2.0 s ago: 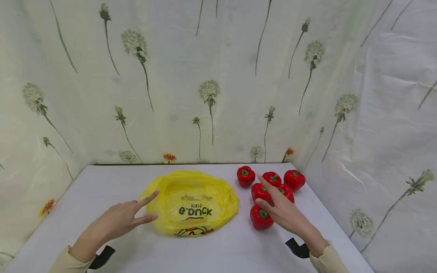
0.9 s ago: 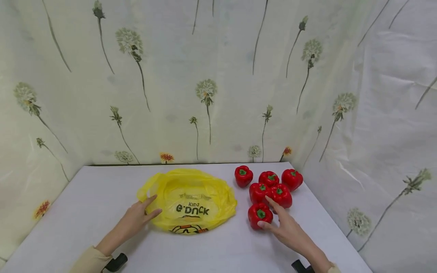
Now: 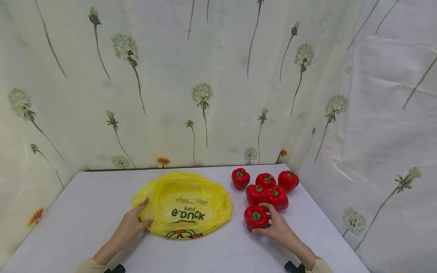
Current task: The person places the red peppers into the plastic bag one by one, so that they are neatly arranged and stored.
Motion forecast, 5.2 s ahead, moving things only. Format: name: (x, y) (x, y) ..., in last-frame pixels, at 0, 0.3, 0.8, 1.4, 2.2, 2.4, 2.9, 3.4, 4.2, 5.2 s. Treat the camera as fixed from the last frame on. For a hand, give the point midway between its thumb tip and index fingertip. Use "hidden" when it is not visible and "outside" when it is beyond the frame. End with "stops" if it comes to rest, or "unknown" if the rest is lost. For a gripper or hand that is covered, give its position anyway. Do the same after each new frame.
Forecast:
red bell pepper: (256, 218) (255, 220) (253, 223) (248, 215) (228, 199) (222, 195) (205, 184) (195, 182) (182, 186) (175, 195)
left hand: (161, 206) (162, 206) (163, 208) (163, 208) (167, 211) (168, 212) (167, 211) (168, 215) (170, 218) (172, 220)
right hand: (262, 214) (261, 215) (258, 218) (255, 209) (236, 194) (230, 191) (214, 180) (204, 178) (191, 183) (185, 191)

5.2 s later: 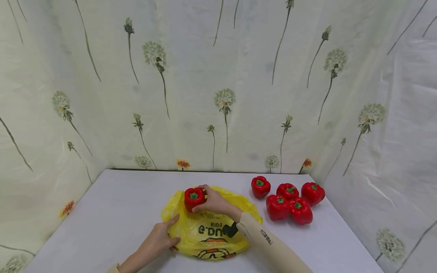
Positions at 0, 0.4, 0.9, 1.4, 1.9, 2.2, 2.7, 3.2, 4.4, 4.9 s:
right hand: (204, 195) (204, 196) (204, 196) (205, 197) (205, 198) (206, 198) (210, 197) (215, 194) (226, 195) (231, 193)

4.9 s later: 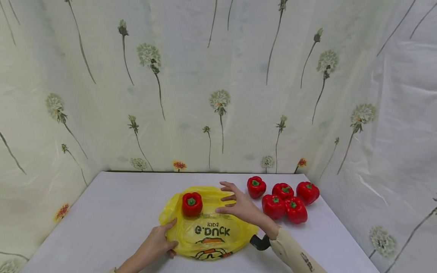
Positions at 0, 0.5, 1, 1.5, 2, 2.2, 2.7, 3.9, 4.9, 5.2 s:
right hand: (227, 193) (232, 189) (245, 189) (262, 186) (277, 185) (280, 186) (283, 192) (274, 200) (273, 198) (274, 195)

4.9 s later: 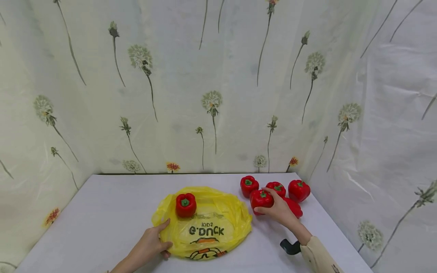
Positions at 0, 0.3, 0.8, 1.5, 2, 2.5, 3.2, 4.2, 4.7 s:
red bell pepper: (262, 201) (262, 199) (263, 198) (262, 198) (261, 195) (259, 195) (240, 194) (208, 202) (205, 200)
right hand: (266, 196) (266, 194) (267, 193) (266, 193) (266, 191) (263, 191) (244, 190) (214, 197) (212, 195)

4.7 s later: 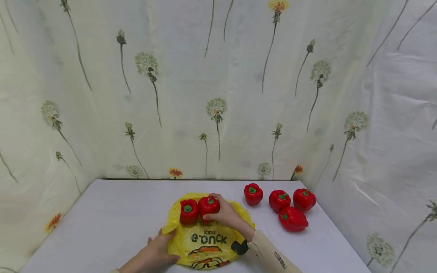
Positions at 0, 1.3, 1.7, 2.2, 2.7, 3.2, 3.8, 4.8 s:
left hand: (189, 241) (188, 233) (186, 233) (187, 227) (185, 223) stops
right hand: (215, 202) (215, 199) (214, 199) (216, 200) (216, 200) (217, 201) (217, 202) (232, 201)

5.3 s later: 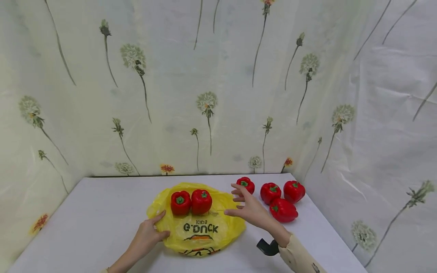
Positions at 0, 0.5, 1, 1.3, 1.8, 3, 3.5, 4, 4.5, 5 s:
right hand: (235, 195) (249, 196) (260, 193) (270, 188) (283, 182) (289, 196) (287, 203) stops

